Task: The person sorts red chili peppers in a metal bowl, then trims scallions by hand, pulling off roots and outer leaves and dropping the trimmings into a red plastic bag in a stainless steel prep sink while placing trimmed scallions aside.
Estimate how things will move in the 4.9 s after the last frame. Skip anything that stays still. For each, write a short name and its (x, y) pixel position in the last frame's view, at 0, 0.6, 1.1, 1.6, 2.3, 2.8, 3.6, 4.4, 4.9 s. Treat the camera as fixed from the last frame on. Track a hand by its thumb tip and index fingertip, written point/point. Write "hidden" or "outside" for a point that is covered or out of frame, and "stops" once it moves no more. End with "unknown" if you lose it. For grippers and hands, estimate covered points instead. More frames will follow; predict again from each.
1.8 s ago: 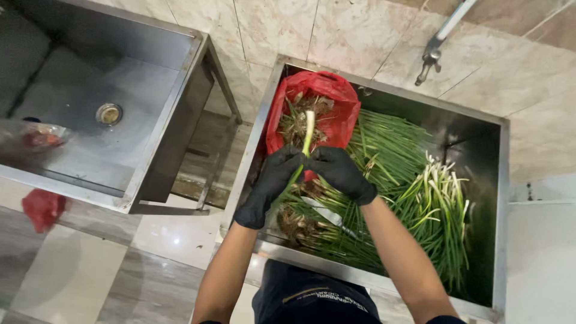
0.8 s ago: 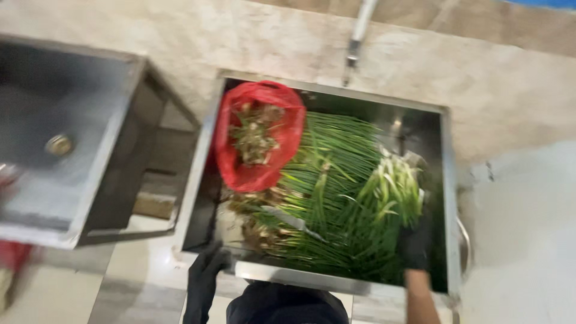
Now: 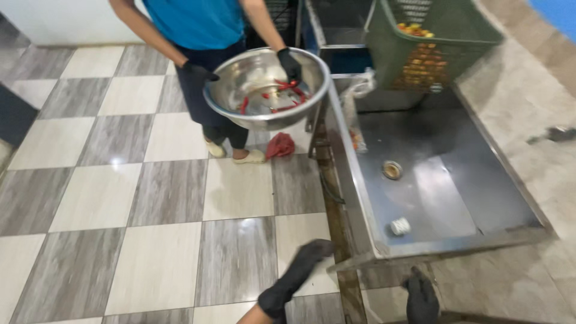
large stainless steel bowl: (266, 87) (277, 94) (302, 90) (359, 108) (373, 114) (379, 89) stops
bunch of red chili peppers: (286, 95) (286, 95) (286, 95) (286, 95) (286, 95) (286, 95) (387, 119) (369, 120) (362, 136)
left hand: (325, 247)/(334, 247) (226, 203)/(231, 205) (238, 163)/(239, 168) (287, 148)/(287, 152) (298, 136)/(290, 128) (306, 133)/(303, 117) (356, 131)/(359, 123) (357, 129)/(362, 126) (329, 143)/(330, 136)
right hand: (412, 270)/(413, 261) (324, 148)/(323, 146) (362, 141)/(363, 141) (403, 194)/(411, 196) (393, 164)/(396, 161) (377, 167)/(375, 167) (382, 144)/(387, 144) (362, 142)/(367, 140) (358, 159)/(362, 163)

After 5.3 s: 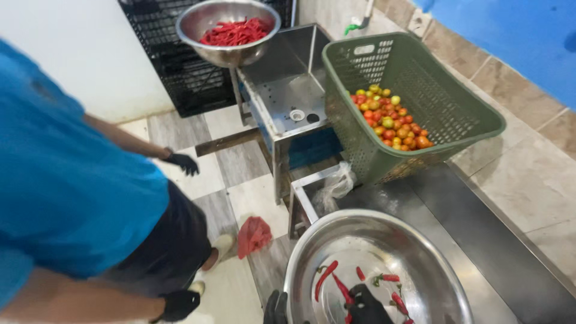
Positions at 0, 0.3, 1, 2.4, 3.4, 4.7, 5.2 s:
bunch of red chili peppers: (343, 289) (335, 276) (275, 297) (265, 319) (311, 307) (299, 315) outside
left hand: (303, 310)/(281, 288) outside/(273, 303) (278, 314)/(278, 314) outside/(281, 313) outside/(323, 295) (315, 323)/(318, 309) outside
right hand: (345, 305)/(349, 294) (340, 294)/(343, 288) (285, 312)/(286, 309) (313, 297)/(315, 290) outside outside outside

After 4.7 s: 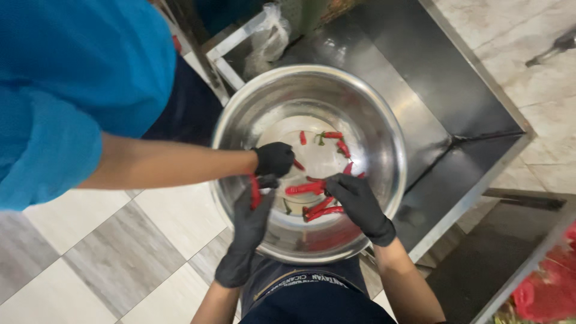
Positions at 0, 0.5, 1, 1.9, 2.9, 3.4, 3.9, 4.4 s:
bunch of red chili peppers: (255, 192) (263, 207) (268, 214) (283, 227) (259, 212) (264, 195) stops
long curved red chili pepper: hidden hidden hidden hidden (308, 156) (313, 181) (299, 201) (291, 193)
left hand: (271, 194)/(271, 181) (283, 218)/(281, 203) (290, 224)/(286, 207) (292, 246)/(290, 221) (272, 221)/(276, 219) (283, 207)/(286, 193) (283, 197)/(291, 185) (279, 197)/(286, 176)
right hand: (330, 186)/(325, 192) (319, 207)/(313, 200) (322, 213)/(322, 206) (306, 233)/(300, 218) (324, 183)/(318, 176) (328, 200)/(333, 191) (319, 213)/(331, 200) (320, 222)/(323, 218)

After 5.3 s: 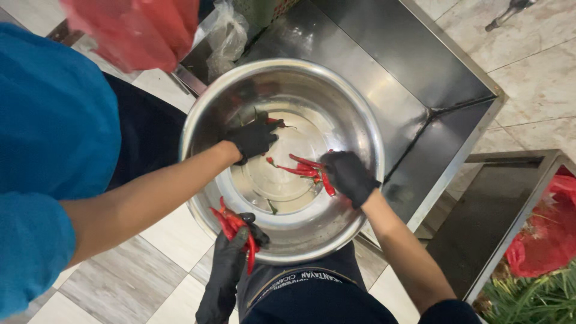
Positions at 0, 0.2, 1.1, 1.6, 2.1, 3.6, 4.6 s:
bunch of red chili peppers: (234, 228) (237, 225) (256, 198) (249, 203) (255, 205) (237, 230) (245, 221)
long curved red chili pepper: (247, 238) (250, 237) (277, 216) (281, 218) hidden (249, 258) (254, 252)
left hand: (244, 227)/(250, 219) (247, 227)/(254, 217) (273, 198)/(270, 188) (280, 210)/(270, 191) (285, 217)/(279, 195) (256, 237)/(253, 223) (263, 231)/(262, 219)
right hand: (327, 170)/(323, 167) (309, 167)/(308, 167) (296, 205)/(299, 188) (305, 207)/(308, 191) (306, 212)/(312, 209) (325, 157)/(324, 152) (259, 137)/(260, 114)

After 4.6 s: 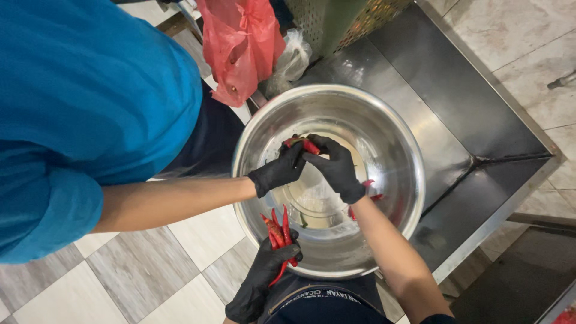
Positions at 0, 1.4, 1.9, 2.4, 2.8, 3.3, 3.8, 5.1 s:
bunch of red chili peppers: (279, 234) (289, 232) (284, 231) (286, 224) (286, 195) (286, 201) (296, 210) (304, 221)
red chili pepper: hidden (316, 140) (322, 162) (328, 184) (332, 217) (334, 225) (331, 218) (333, 215)
left hand: (295, 247)/(295, 235) (302, 254)/(300, 228) (301, 246)/(300, 232) (305, 233)/(305, 228) (305, 196)/(306, 189) (308, 202)/(307, 200) (319, 220)/(315, 208) (308, 212)/(318, 211)
right hand: (307, 159)/(312, 139) (318, 241)/(312, 225) (319, 169)/(320, 150) (341, 202)/(338, 191) (345, 216)/(329, 219) (335, 223)/(322, 213) (327, 224)/(323, 215) (344, 237)/(337, 227)

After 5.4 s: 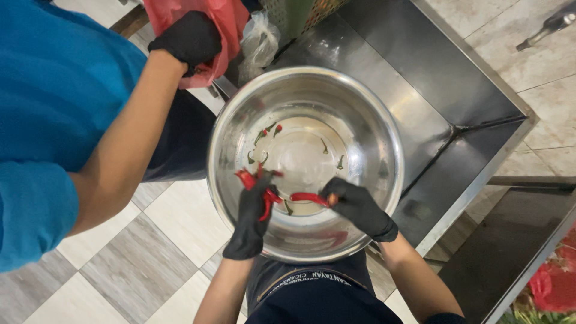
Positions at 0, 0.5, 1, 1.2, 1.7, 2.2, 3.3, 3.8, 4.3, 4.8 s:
bunch of red chili peppers: (259, 190) (272, 216) (254, 214) (254, 230) (263, 234) (257, 218) (279, 196) (261, 177) (180, 118) (169, 114)
red chili pepper: (309, 198) (304, 196) (299, 202) (298, 202) (299, 202) (317, 212) (298, 201) (282, 192) (210, 120) (202, 117)
left hand: (265, 176)/(267, 174) (286, 215)/(285, 206) (264, 217)/(266, 204) (272, 226)/(273, 213) (281, 229)/(276, 212) (285, 218)/(277, 213) (286, 196)/(288, 176) (264, 173)/(270, 158) (165, 101)/(168, 86) (150, 100)/(155, 85)
right hand: (331, 206)/(328, 198) (292, 220)/(287, 207) (305, 203)/(302, 197) (305, 200)/(302, 197) (306, 203)/(300, 196) (314, 208)/(311, 204) (302, 205)/(295, 192) (397, 186)/(400, 178) (372, 210)/(372, 203) (364, 207)/(360, 199)

